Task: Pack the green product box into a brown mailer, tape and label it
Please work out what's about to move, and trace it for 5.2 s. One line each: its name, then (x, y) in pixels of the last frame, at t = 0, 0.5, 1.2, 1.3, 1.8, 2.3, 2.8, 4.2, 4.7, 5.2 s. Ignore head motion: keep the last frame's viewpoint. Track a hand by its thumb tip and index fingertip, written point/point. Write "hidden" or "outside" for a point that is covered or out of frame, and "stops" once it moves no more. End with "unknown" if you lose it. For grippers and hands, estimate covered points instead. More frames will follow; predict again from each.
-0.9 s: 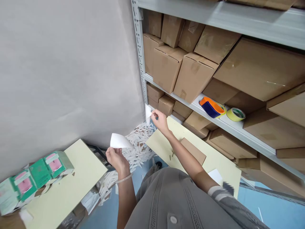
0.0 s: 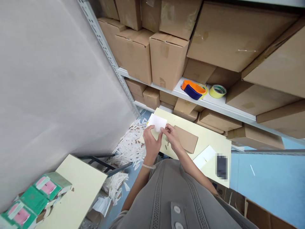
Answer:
white shipping label: (157, 123) (183, 132) (186, 137) (185, 137) (184, 138) (184, 138) (184, 138) (182, 139) (183, 138) (194, 140)
brown cardboard mailer box: (185, 139) (185, 139) (185, 139) (185, 139) (185, 139) (185, 139) (185, 139) (182, 138) (182, 138) (193, 140)
left hand: (162, 132)/(155, 127) (171, 132)/(172, 132) (180, 133)/(178, 133) (180, 132)/(178, 133) (179, 134)/(177, 134) (179, 134)/(177, 134) (179, 134)/(175, 131) unknown
right hand: (162, 127)/(162, 129) (192, 137)/(190, 139) (192, 141)/(194, 146) (191, 141)/(192, 145) (189, 142)/(190, 145) (189, 142)/(189, 145) (188, 142)/(193, 145) (188, 146)/(193, 147) (191, 144)/(193, 146) (204, 151)/(205, 152)

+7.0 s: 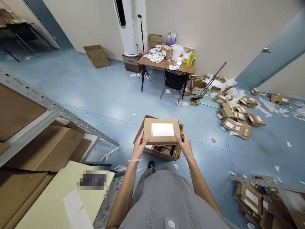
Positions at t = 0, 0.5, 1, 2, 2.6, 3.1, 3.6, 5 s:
brown cardboard mailer box: (162, 131) (158, 139) (158, 139) hidden hidden hidden hidden hidden
left hand: (147, 137)/(143, 130) (152, 134)/(144, 130) (132, 166)/(120, 165) unknown
right hand: (178, 136)/(178, 134) (173, 126)/(173, 122) (152, 136)/(148, 134) unknown

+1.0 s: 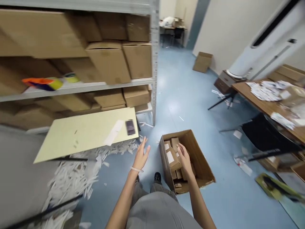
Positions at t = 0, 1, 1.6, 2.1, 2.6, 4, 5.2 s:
green product box: hidden outside outside outside outside (34, 159) (66, 134)
right hand: (179, 149)/(178, 144) outside outside outside outside (28, 167)/(44, 158) (69, 129)/(67, 135)

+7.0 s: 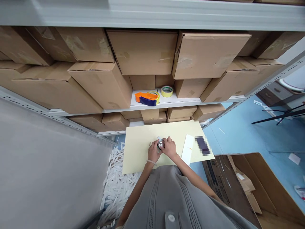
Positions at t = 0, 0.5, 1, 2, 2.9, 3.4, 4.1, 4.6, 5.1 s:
green product box: (161, 144) (158, 147) (160, 146) (163, 147) (170, 148) stops
pale blue-white bottle: hidden hidden hidden (179, 133) (174, 142) (169, 135) (174, 143) (176, 140) (173, 144)
left hand: (161, 150)/(160, 140) (161, 153)/(159, 141) (161, 151)/(158, 141) (164, 150)/(156, 139) (160, 144)/(165, 144) (165, 151)/(156, 140) (164, 156)/(172, 151) (163, 151)/(165, 146) (156, 148)/(162, 147)
right hand: (161, 147)/(163, 142) (162, 151)/(160, 140) (161, 148)/(161, 139) (193, 134)/(188, 132) (191, 138)/(186, 129) (194, 132)/(184, 129) (187, 132)/(183, 132) (193, 136)/(188, 130) (193, 136)/(186, 128)

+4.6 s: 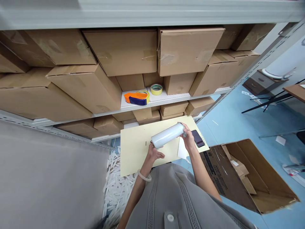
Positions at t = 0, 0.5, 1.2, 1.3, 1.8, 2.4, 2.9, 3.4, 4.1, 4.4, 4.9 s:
pale blue-white bottle: (168, 135) (165, 140) (170, 141) (170, 140) (163, 133) (160, 140) (157, 140) (154, 144) (157, 141) (157, 141) hidden
left hand: (156, 148)/(158, 142) (149, 146)/(155, 144) (164, 155)/(159, 141) (163, 153)/(156, 139) (154, 144)/(154, 142) (160, 147)/(155, 140) (159, 147)/(153, 139) (157, 148)/(154, 141) (159, 150)/(152, 139) (159, 146)/(152, 138) (158, 144)/(160, 138)
right hand: (184, 129)/(179, 125) (182, 129)/(176, 123) (182, 128)/(175, 129) (182, 128)/(177, 129) (170, 132)/(172, 126) (164, 140)/(164, 131) (157, 141)/(156, 131) (156, 147)/(152, 141) (166, 143)/(163, 137) (166, 147)/(164, 140) (168, 147)/(166, 140)

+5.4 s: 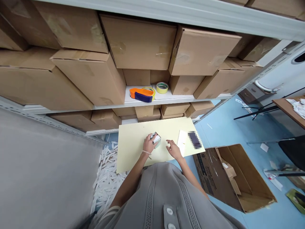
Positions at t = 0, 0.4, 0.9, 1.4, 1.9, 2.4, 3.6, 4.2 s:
green product box: (155, 139) (131, 127) (125, 128) (125, 129) (125, 129) (125, 129) hidden hidden
left hand: (156, 143)/(157, 135) (134, 130)/(131, 123) (128, 130)/(123, 124) (131, 143)/(126, 137) (114, 195)/(100, 195) outside unknown
right hand: (168, 147)/(166, 141) (168, 147)/(166, 141) (167, 144)/(166, 140) (165, 147)/(163, 143) (149, 161)/(144, 158) (143, 219)/(135, 222) unknown

